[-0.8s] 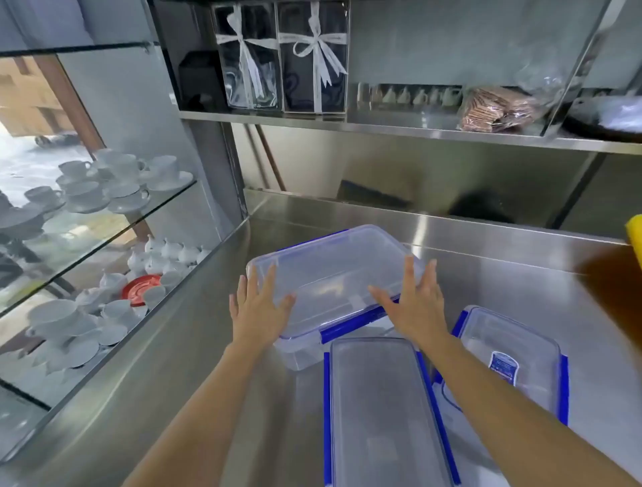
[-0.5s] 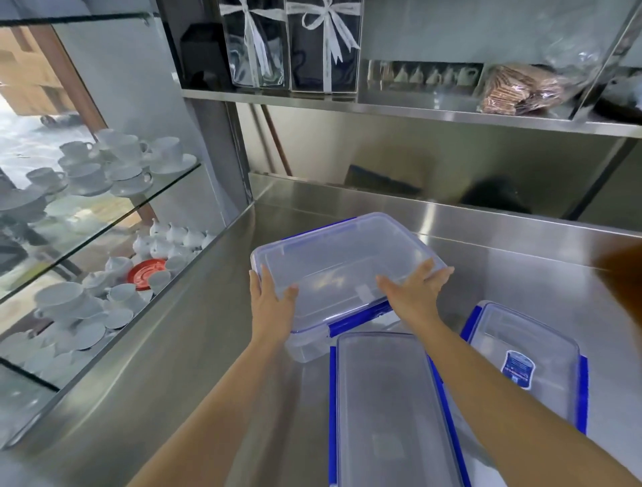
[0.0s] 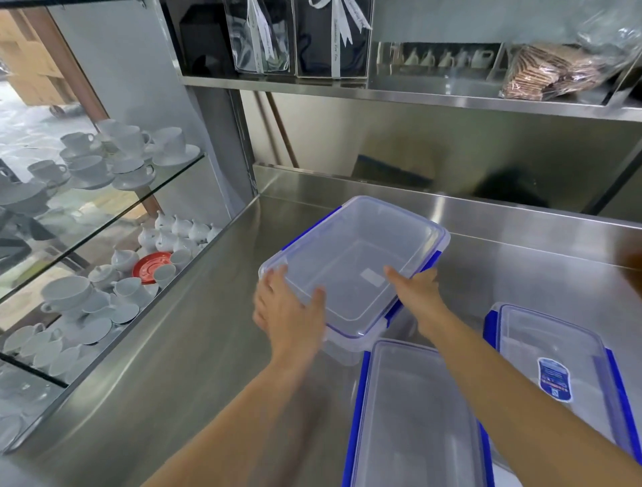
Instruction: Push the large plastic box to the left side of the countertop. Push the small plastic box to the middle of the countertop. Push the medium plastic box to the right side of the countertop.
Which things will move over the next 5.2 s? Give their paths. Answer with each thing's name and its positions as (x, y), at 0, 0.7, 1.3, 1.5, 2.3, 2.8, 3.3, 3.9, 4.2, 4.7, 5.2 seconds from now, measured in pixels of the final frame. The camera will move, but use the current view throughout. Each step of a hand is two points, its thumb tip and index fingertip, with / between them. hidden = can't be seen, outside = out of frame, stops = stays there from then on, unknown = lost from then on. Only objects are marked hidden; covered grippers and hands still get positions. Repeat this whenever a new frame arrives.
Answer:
large clear plastic box with blue clips: (353, 267) (331, 248) (325, 231) (325, 230) (316, 230) stops
small clear plastic box with blue label: (556, 380) (556, 380) (556, 380) (556, 380) (538, 386) (493, 301) (445, 261) (447, 244) stops
medium clear plastic box with blue clips: (419, 427) (419, 427) (419, 427) (419, 427) (419, 427) (419, 427) (419, 427) (419, 427) (419, 427) (407, 428) (463, 400)
left hand: (318, 285)/(284, 265) (275, 249)/(259, 250) (274, 234)/(260, 239) (312, 221)/(292, 200) (532, 376)/(509, 368) (482, 296)/(459, 282) (449, 283)/(430, 238) (439, 267)/(419, 238) (420, 302)/(392, 276) (391, 372)/(350, 346) (444, 389)/(415, 369)
right hand: (383, 266)/(421, 267) (360, 259)/(375, 239) (357, 234)/(368, 220) (385, 238)/(407, 227) (579, 379)/(597, 391) (530, 304)/(558, 301) (480, 260)/(485, 262) (481, 245)/(492, 251) (472, 294)/(478, 289) (451, 390)/(462, 383) (521, 392)/(540, 392)

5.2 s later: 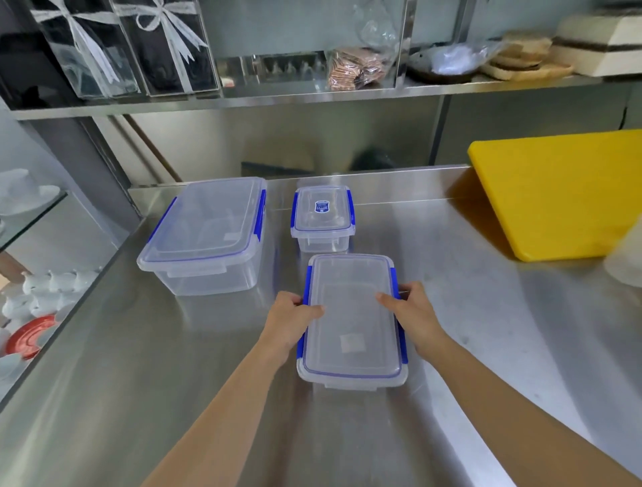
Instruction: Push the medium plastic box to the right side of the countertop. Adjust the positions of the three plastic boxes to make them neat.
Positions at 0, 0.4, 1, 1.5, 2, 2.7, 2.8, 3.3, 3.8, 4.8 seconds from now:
medium clear plastic box with blue clips: (352, 319) (393, 285) (398, 250) (388, 223) (392, 209) (428, 206) stops
left hand: (327, 310)/(310, 310) (370, 282)/(369, 275) (399, 286)/(380, 233) (382, 240)/(370, 226) (387, 235)/(374, 215) (432, 244)/(418, 213) (428, 241)/(415, 210) (317, 218)/(294, 214) (325, 218)/(302, 214) (182, 226)/(161, 239)
right hand: (376, 291)/(391, 288) (419, 272)/(426, 264) (400, 230)/(415, 224) (400, 255)/(399, 218) (404, 236)/(404, 207) (446, 234)/(445, 207) (445, 235)/(445, 206) (342, 234)/(347, 205) (343, 237)/(349, 209) (227, 255)/(250, 222)

